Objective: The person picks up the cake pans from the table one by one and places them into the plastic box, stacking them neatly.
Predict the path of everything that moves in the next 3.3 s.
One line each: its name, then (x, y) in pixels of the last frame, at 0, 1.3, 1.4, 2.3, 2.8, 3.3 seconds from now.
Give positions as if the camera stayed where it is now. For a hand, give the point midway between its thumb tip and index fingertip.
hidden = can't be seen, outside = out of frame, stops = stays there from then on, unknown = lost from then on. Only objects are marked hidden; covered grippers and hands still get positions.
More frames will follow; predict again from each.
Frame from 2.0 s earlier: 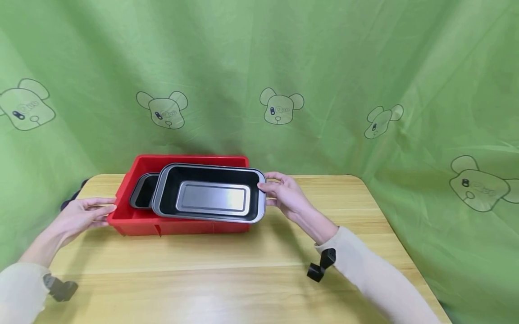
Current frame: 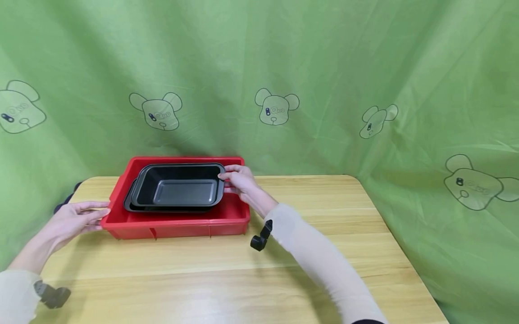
right hand: (233, 172) (226, 178) (226, 178) (228, 180) (232, 176) (243, 176)

